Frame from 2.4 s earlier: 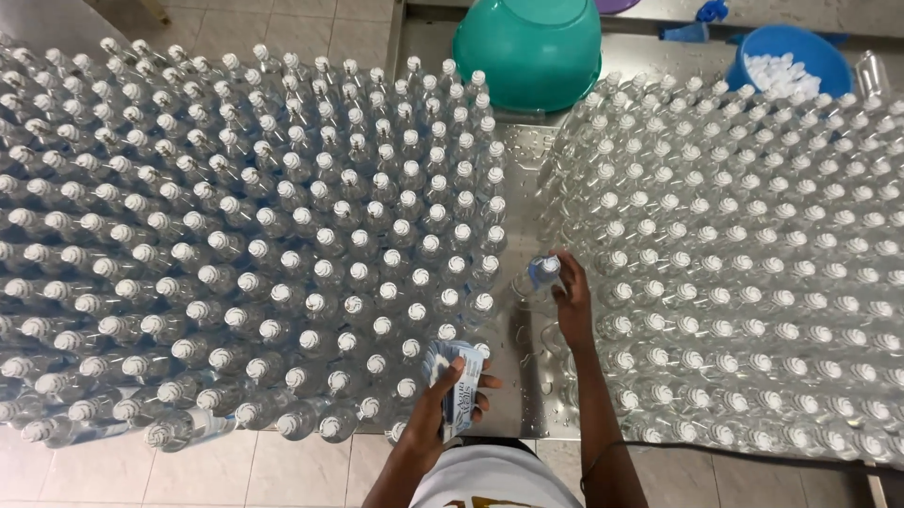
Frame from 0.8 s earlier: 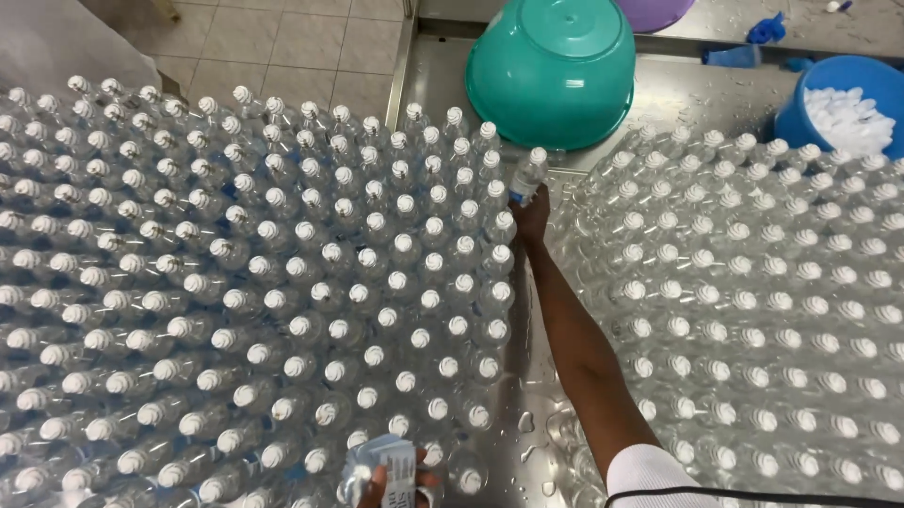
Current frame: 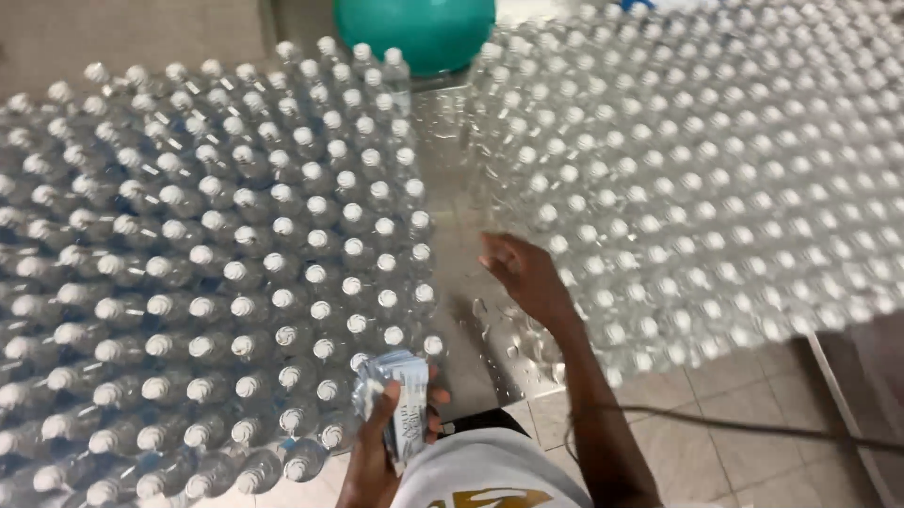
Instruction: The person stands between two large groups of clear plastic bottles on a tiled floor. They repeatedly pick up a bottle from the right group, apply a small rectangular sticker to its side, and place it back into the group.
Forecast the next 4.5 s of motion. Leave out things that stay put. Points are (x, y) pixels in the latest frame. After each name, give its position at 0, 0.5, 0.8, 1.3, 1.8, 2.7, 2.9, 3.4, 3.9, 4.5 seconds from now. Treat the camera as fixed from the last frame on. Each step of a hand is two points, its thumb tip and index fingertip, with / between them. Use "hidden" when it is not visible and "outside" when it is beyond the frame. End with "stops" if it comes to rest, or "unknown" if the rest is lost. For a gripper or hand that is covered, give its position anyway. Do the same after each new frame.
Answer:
stack of blue and white labels: (397, 399) (442, 483) outside outside outside outside outside outside outside outside
clear bottle with white cap: hidden (581, 387) (543, 394) (536, 429) (536, 429) (527, 422) (528, 416) (527, 411) (529, 428) (530, 425)
blue and white sleeve label: hidden hidden hidden hidden (550, 465) (533, 400) (534, 397) (529, 388) (528, 402) (526, 394)
left hand: (392, 388)/(433, 373) (441, 472)/(478, 456) (456, 494)/(491, 473) (534, 506)/(565, 493) (513, 498)/(546, 481) outside/(472, 489) outside/(466, 490) outside/(468, 479) outside/(465, 487) outside/(467, 495)
right hand: (483, 258)/(483, 234) (593, 386)/(603, 381) (545, 401)/(551, 379) outside/(534, 464) (564, 446)/(559, 428) (542, 384)/(530, 367) (553, 390)/(544, 369) (521, 404)/(549, 371) (526, 416)/(546, 354) (523, 415)/(534, 345)

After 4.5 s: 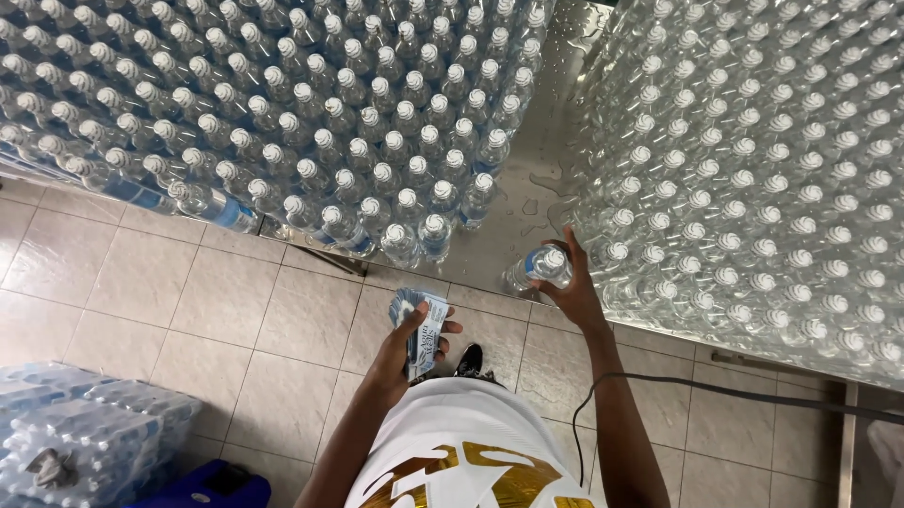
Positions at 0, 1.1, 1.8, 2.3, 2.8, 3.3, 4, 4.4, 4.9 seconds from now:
stack of blue and white labels: (421, 330) (395, 333) (435, 338) (463, 332) (471, 338) (464, 332) (450, 330) (453, 330) (441, 336)
clear bottle with white cap: (537, 270) (467, 236) (463, 229) stops
clear bottle with white cap: hidden (596, 262) (581, 266) (527, 262) stops
blue and white sleeve label: (542, 265) (466, 246) hidden hidden hidden hidden hidden hidden hidden
blue and white sleeve label: hidden hidden hidden hidden (490, 330) (539, 247) (537, 257) (536, 255) (523, 265)
left hand: (422, 304)/(452, 311) (395, 309)/(428, 312) (435, 315)/(467, 327) (468, 309)/(501, 328) (476, 315)/(509, 336) (470, 310)/(500, 326) (451, 307)/(484, 318) (455, 308)/(487, 321) (441, 315)/(475, 324)
right hand: (530, 283)/(571, 224) (454, 267)/(489, 219) (587, 250)/(604, 249) (499, 312)/(512, 281) (502, 325)/(508, 303) (557, 239)/(559, 223) (561, 264)/(558, 238) (517, 268)/(568, 237) (505, 272)/(541, 253)

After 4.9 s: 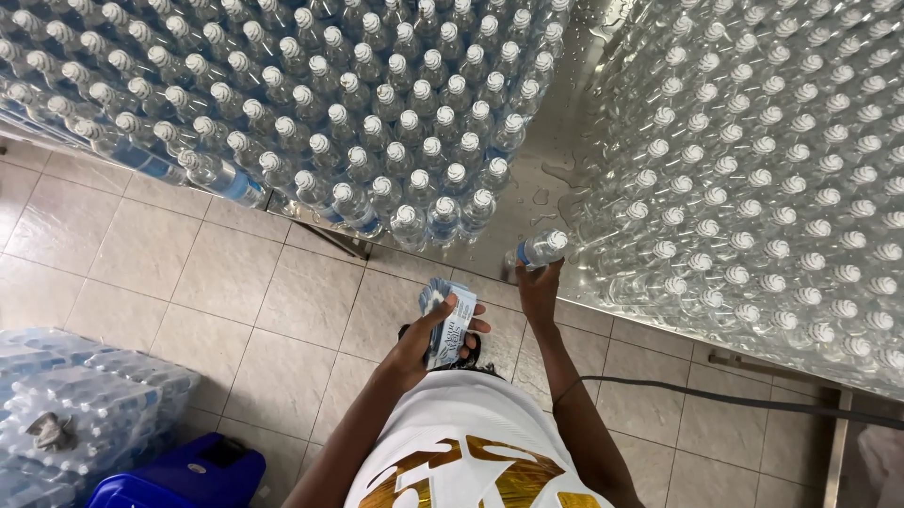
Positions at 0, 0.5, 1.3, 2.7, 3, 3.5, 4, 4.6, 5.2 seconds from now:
stack of blue and white labels: (449, 319) (435, 322) (391, 319) hidden (556, 227) (507, 239) (498, 237) (482, 234) (487, 245)
clear bottle with white cap: (538, 253) (534, 251) (464, 247) stops
blue and white sleeve label: (533, 254) (527, 254) (463, 254) hidden hidden hidden hidden hidden hidden
blue and white sleeve label: hidden hidden hidden hidden hidden (519, 238) (559, 225) (566, 190) (560, 198)
left hand: (451, 297)/(483, 309) (439, 299)/(470, 310) (394, 294)/(430, 307) (736, 296)/(771, 333) (558, 208)/(598, 235) (528, 220)/(547, 238) (512, 218)/(531, 239) (490, 218)/(518, 233) (498, 226)/(517, 243)
right hand: (514, 260)/(551, 243) (513, 265)/(544, 244) (454, 266)/(481, 243) (550, 195)/(563, 189) (575, 198)/(590, 183) (527, 238)/(529, 218) (581, 208)/(584, 195) (584, 177)/(582, 168) (546, 210)/(596, 175)

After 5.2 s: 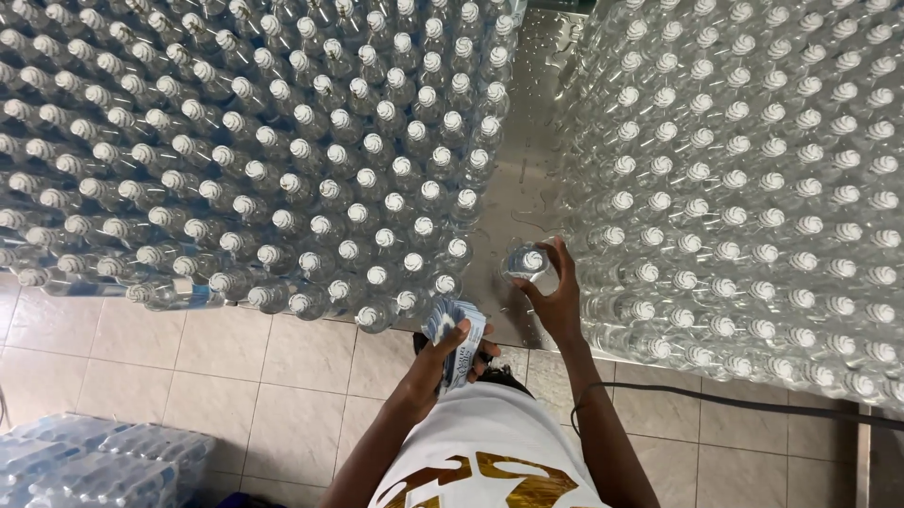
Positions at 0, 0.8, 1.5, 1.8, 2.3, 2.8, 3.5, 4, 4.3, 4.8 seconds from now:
stack of blue and white labels: (456, 337) (407, 366) (415, 364) (424, 356) (475, 342) (479, 348) (472, 333) (460, 333) (450, 338) (397, 365)
clear bottle with white cap: (525, 265) (518, 265) (481, 239) stops
clear bottle with white cap: hidden hidden (599, 244) (591, 245) (532, 286) (524, 292) stops
blue and white sleeve label: hidden hidden hidden hidden hidden (496, 343) (535, 302) (529, 288) (526, 289) (515, 291)
left hand: (462, 322)/(489, 325) (408, 350)/(443, 347) (417, 353)/(454, 350) (425, 346)/(463, 346) (474, 320)/(514, 335) (495, 326)/(524, 346) (477, 320)/(502, 326) (465, 322)/(489, 326) (452, 328)/(476, 331) (400, 361)/(433, 347)
right hand: (515, 281)/(562, 237) (507, 283)/(528, 250) (552, 258)/(545, 243) (598, 233)/(614, 222) (530, 287)/(542, 273) (505, 342)/(507, 311) (552, 285)/(547, 269) (542, 300)/(547, 259) (507, 304)/(551, 253) (504, 300)/(528, 261)

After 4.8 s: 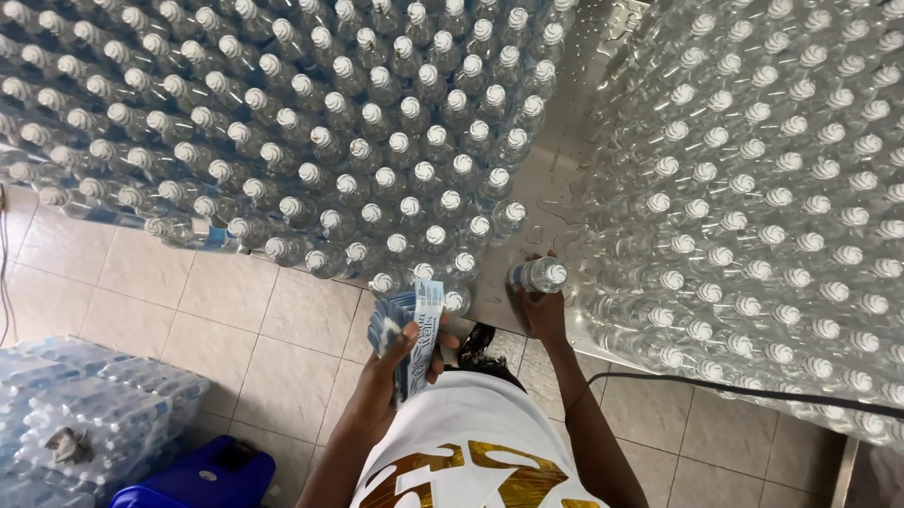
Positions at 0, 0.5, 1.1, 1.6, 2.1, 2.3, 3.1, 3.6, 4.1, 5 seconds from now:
stack of blue and white labels: (410, 333) (402, 333) (457, 333) (502, 322) (484, 318) (473, 314) (479, 320) (473, 340) (435, 318) (473, 279)
clear bottle with white cap: (537, 277) (499, 261) stops
clear bottle with white cap: hidden hidden (624, 210) (564, 235) (564, 235) (564, 235) (571, 230) (562, 232) (549, 195) (530, 176)
blue and white sleeve label: (530, 278) (492, 269) hidden hidden hidden hidden hidden hidden hidden hidden
blue and white sleeve label: hidden hidden hidden (524, 303) (549, 282) (574, 223) (571, 227) (552, 237) (540, 202) hidden
left hand: (414, 330)/(447, 320) (401, 332)/(437, 318) (458, 325)/(497, 328) (505, 312)/(538, 323) (492, 307)/(518, 317) (479, 303)/(512, 307) (486, 306)/(516, 312) (480, 323)/(510, 327) (438, 305)/(475, 306) (477, 265)/(514, 279)
right hand: (517, 285)/(547, 250) (477, 283)/(515, 238) (635, 200)/(655, 196) (549, 282)/(556, 251) (574, 277)/(574, 258) (598, 222)/(596, 206) (551, 239)/(604, 213) (536, 242)/(554, 226) (536, 220)/(560, 192) (601, 180)/(617, 175)

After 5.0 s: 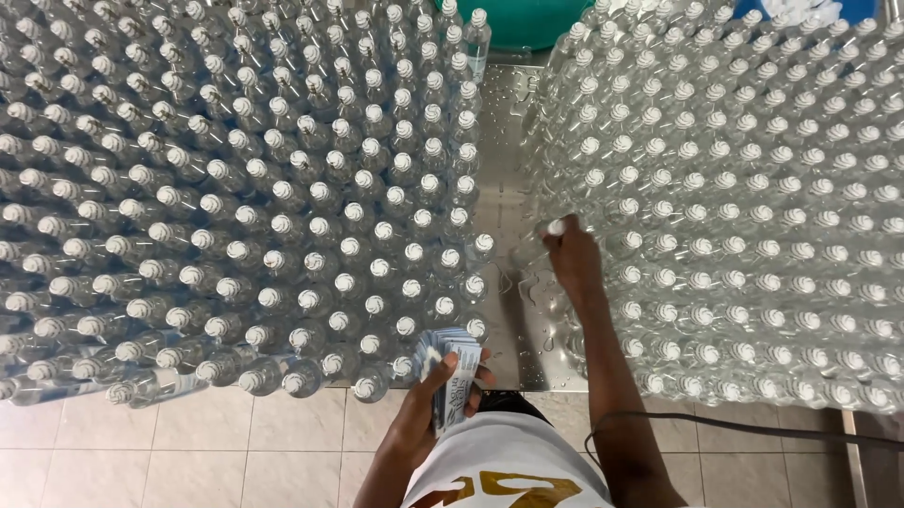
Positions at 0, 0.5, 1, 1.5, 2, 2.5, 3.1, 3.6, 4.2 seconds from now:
stack of blue and white labels: (451, 370) (485, 344) (477, 341) (466, 343) (462, 345) (452, 347) (445, 342) (455, 337) (476, 339)
clear bottle with white cap: (541, 243) (522, 257) (522, 257) (522, 256) (518, 260) (514, 242) (481, 220) stops
clear bottle with white cap: hidden hidden hidden hidden hidden hidden hidden (547, 209) (519, 241)
blue and white sleeve label: hidden (496, 333) (520, 284) (522, 254) (516, 262) (509, 247) hidden hidden hidden
left hand: (451, 357)/(489, 357) (497, 327)/(521, 348) (484, 325)/(510, 328) (472, 328)/(502, 330) (467, 329)/(496, 331) (455, 331)/(485, 331) (447, 326)/(474, 326) (455, 323)/(487, 322) (483, 318)/(514, 328)
right hand: (544, 236)/(557, 228) (504, 339)/(502, 315) (543, 266)/(542, 258) (536, 266)/(540, 242) (502, 274)/(540, 236) (496, 265)/(527, 234) (549, 207)/(550, 185) (546, 196)/(557, 190) (493, 329)/(496, 311)

